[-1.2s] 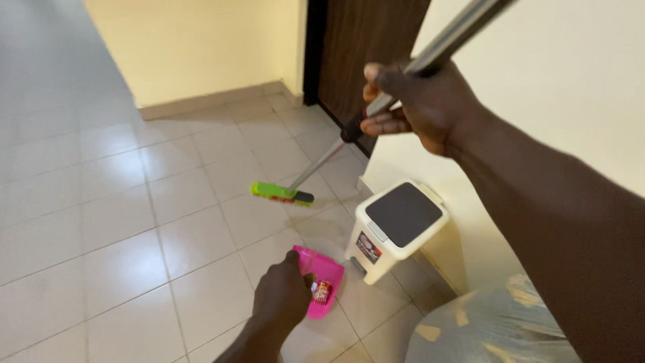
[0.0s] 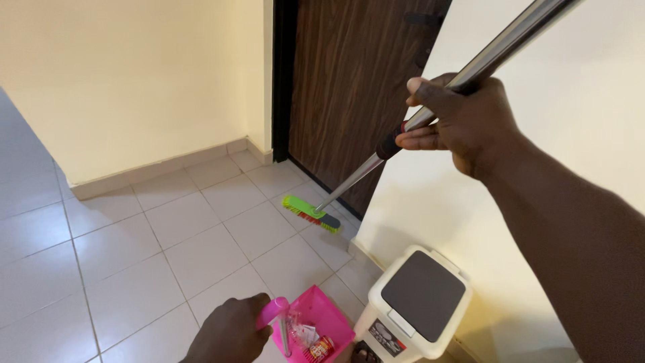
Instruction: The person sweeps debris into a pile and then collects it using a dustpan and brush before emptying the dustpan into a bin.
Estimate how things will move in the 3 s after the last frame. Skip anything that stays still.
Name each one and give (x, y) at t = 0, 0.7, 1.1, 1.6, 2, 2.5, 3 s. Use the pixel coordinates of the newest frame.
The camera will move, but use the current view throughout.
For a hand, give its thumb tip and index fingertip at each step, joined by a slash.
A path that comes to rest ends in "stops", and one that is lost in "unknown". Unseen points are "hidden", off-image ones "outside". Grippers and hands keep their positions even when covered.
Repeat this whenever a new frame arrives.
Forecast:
green broom with metal handle: (383, 151) (401, 141) (452, 154) (476, 149) (487, 133) (487, 133) hidden
pink long-handled dustpan: (314, 323) (318, 287) (337, 274) (335, 239) (353, 206) (412, 240) (415, 256)
left hand: (268, 329)/(266, 313) (288, 285)/(285, 275) (299, 248)/(296, 235) (248, 149)/(237, 135) (311, 45)/(303, 28) (339, 57)/(345, 30) (387, 148)/(397, 122)
right hand: (414, 82)/(419, 99) (427, 73)/(430, 86) (480, 108)/(482, 113) (448, 176)/(452, 187) (360, 189)/(373, 151) (366, 174)/(389, 127) (441, 161)/(436, 167)

